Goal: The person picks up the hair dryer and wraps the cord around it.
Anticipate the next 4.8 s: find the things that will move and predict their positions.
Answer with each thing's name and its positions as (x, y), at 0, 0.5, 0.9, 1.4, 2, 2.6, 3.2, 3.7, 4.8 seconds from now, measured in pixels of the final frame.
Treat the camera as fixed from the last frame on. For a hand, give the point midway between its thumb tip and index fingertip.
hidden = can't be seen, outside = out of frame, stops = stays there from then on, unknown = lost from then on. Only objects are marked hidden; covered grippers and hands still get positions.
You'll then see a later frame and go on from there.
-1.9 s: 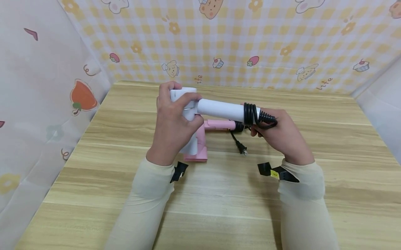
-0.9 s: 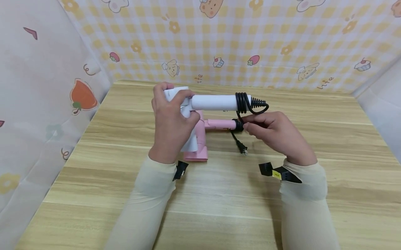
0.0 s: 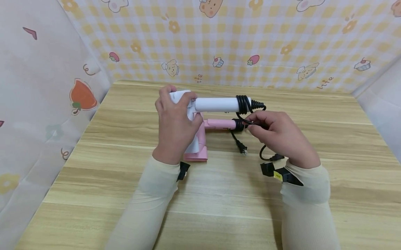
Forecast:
white hair dryer with black cord: (207, 106) (209, 106) (209, 106) (210, 107) (212, 111) (212, 111) (216, 112) (218, 115) (212, 105)
left hand: (194, 106) (195, 106) (195, 106) (195, 107) (198, 110) (198, 110) (202, 111) (205, 113) (198, 106)
right hand: (245, 127) (247, 125) (249, 123) (251, 119) (253, 113) (256, 108) (261, 106) (257, 110) (252, 121)

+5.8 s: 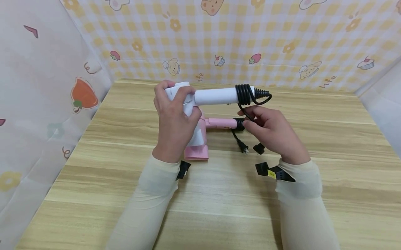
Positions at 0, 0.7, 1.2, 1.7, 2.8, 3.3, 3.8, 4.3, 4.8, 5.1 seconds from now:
white hair dryer with black cord: (206, 98) (204, 99) (207, 102) (211, 106) (215, 109) (216, 112) (216, 111) (214, 108) (215, 104) (213, 102)
left hand: (192, 100) (191, 102) (193, 104) (196, 107) (201, 107) (202, 109) (202, 109) (200, 107) stops
right hand: (240, 121) (241, 120) (243, 120) (247, 122) (259, 108) (259, 107) (252, 113) (249, 118) (243, 111) (243, 114)

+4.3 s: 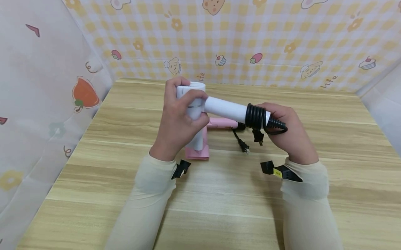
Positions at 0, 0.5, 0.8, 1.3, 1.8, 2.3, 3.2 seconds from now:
white hair dryer with black cord: (216, 107) (216, 103) (215, 102) (212, 100) (210, 101) (218, 106) (242, 131)
left hand: (202, 107) (204, 105) (203, 104) (200, 103) (198, 102) (208, 107) (231, 129)
right hand: (250, 117) (244, 110) (244, 114) (242, 115) (238, 117) (245, 123) (261, 154)

